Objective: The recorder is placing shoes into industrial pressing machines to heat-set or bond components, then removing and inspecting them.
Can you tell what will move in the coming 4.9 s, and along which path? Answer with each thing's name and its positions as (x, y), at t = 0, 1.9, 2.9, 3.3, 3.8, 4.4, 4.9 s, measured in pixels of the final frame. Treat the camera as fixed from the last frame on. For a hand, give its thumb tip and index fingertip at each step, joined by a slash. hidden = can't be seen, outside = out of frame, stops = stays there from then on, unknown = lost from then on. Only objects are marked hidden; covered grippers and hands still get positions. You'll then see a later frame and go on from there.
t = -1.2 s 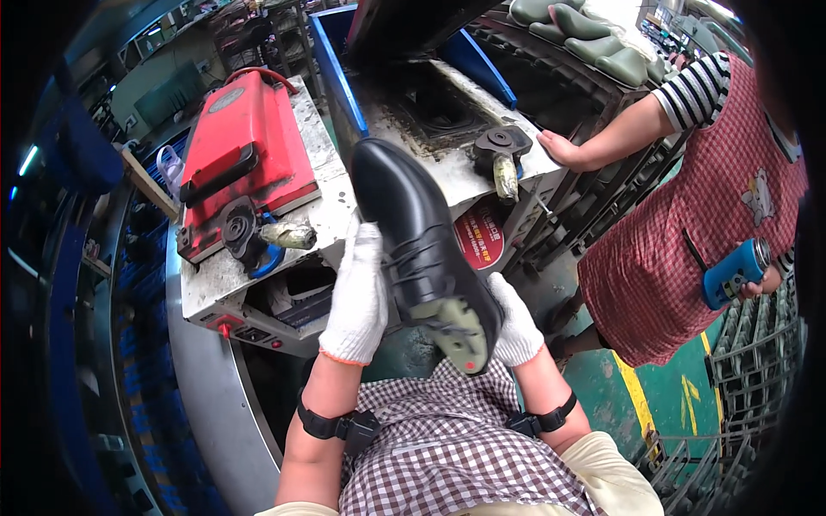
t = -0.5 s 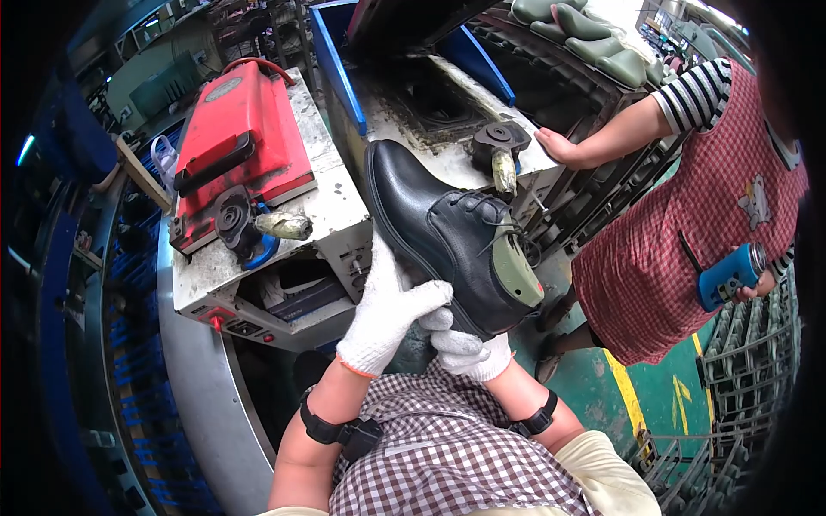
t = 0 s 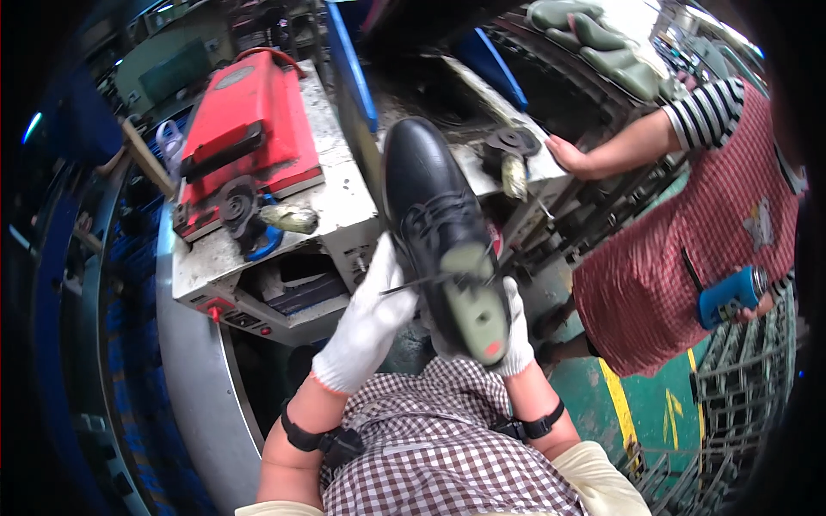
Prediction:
left hand: (413, 310)/(391, 224) (433, 226)/(440, 197) (455, 208)/(457, 179) (458, 208)/(457, 178) (459, 206)/(458, 178) (463, 209)/(458, 177) (460, 202)/(456, 176)
right hand: (487, 282)/(445, 275) (472, 189)/(476, 178) (437, 198)/(441, 190) (437, 195)/(441, 188) (438, 194)/(442, 187) (432, 208)/(435, 202) (479, 228)/(481, 223)

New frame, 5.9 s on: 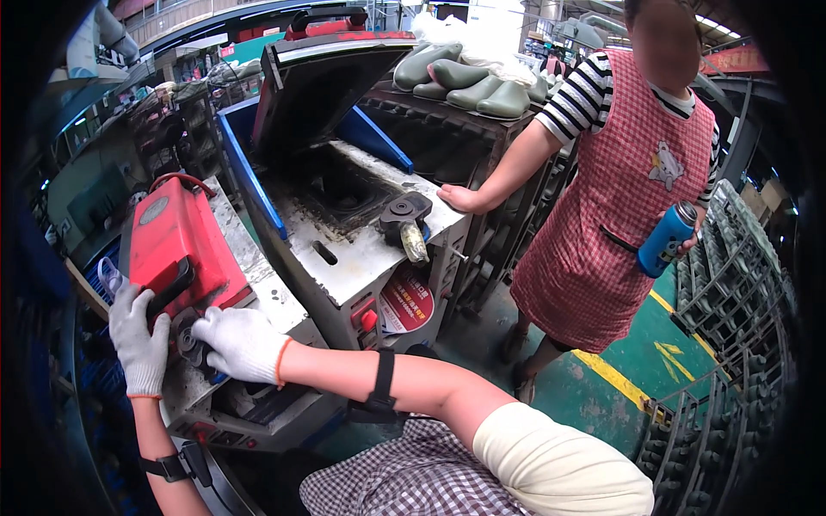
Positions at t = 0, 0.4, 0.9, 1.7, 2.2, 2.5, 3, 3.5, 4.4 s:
left hand: (153, 319)/(140, 290) (186, 290)/(172, 286) (188, 285)/(171, 287) (188, 405)/(157, 380) outside (177, 495)/(154, 489) (180, 303)/(169, 282) (196, 274)/(180, 290) (197, 276)/(180, 289)
right hand: (215, 359)/(201, 330) (219, 355)/(203, 317) stops

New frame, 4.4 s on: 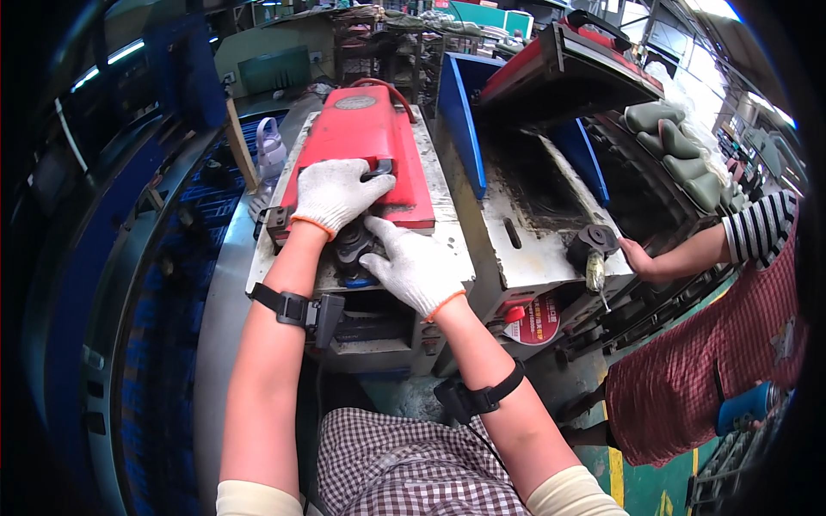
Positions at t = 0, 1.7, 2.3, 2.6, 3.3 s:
left hand: (392, 181)/(363, 182) (338, 189)/(341, 159) (361, 192)/(341, 176) (363, 191)/(344, 172) (349, 188)/(348, 169)

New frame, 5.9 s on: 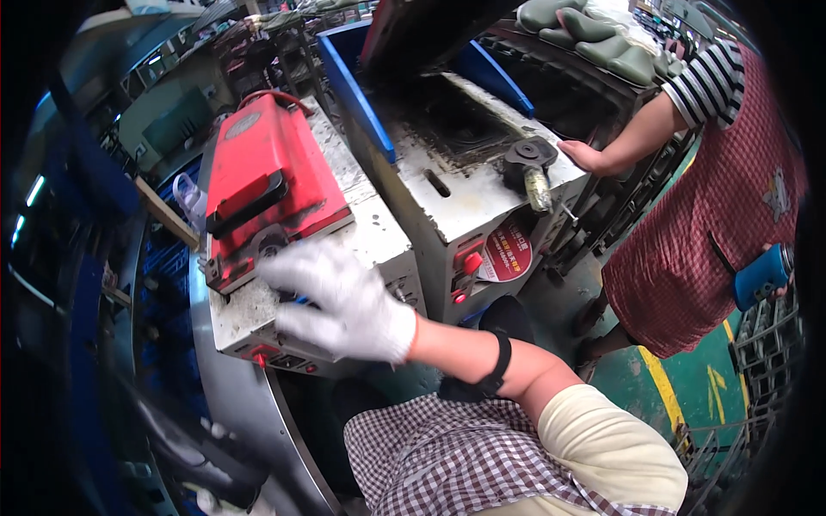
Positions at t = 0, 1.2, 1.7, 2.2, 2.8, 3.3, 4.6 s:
black leather shoe: (194, 445) (455, 109) (459, 106) hidden hidden hidden hidden
red press lid with black handle: (426, 28) (443, 12) (469, 18) (466, 85) (458, 88) (442, 91) (442, 91)
left hand: (200, 490)/(198, 431) outside outside (510, 93)/(503, 87) (511, 116)/(506, 112) (360, 180)/(354, 145) (292, 187)/(273, 200)
right hand: (289, 322)/(267, 266) (451, 124)/(453, 102) (485, 122)/(474, 94) (522, 212)/(520, 187) (560, 158)/(560, 133) (508, 109)/(509, 107) (503, 103)/(506, 101)

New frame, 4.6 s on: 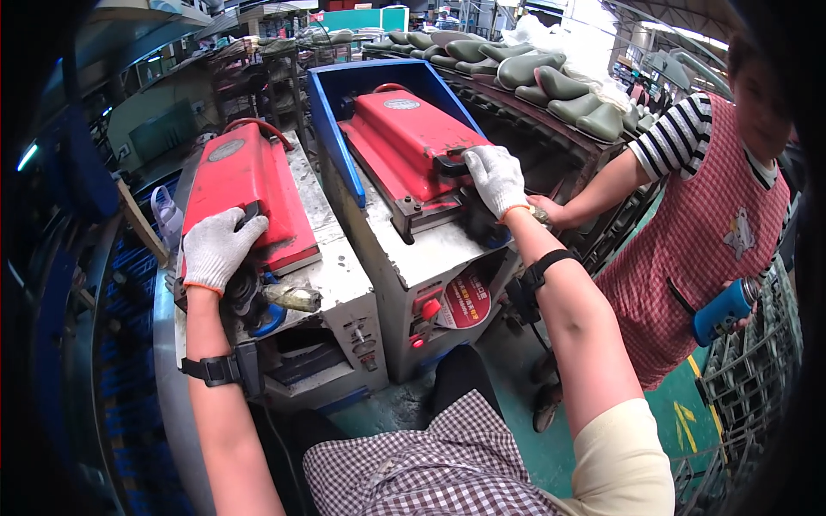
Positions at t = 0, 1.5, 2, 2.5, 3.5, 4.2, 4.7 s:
right hand: (468, 156)/(471, 155) (463, 160)/(470, 157) (469, 156)/(471, 155) (473, 154)/(470, 138) (470, 156)/(472, 157) (469, 155)/(472, 158) (477, 152)/(478, 151)

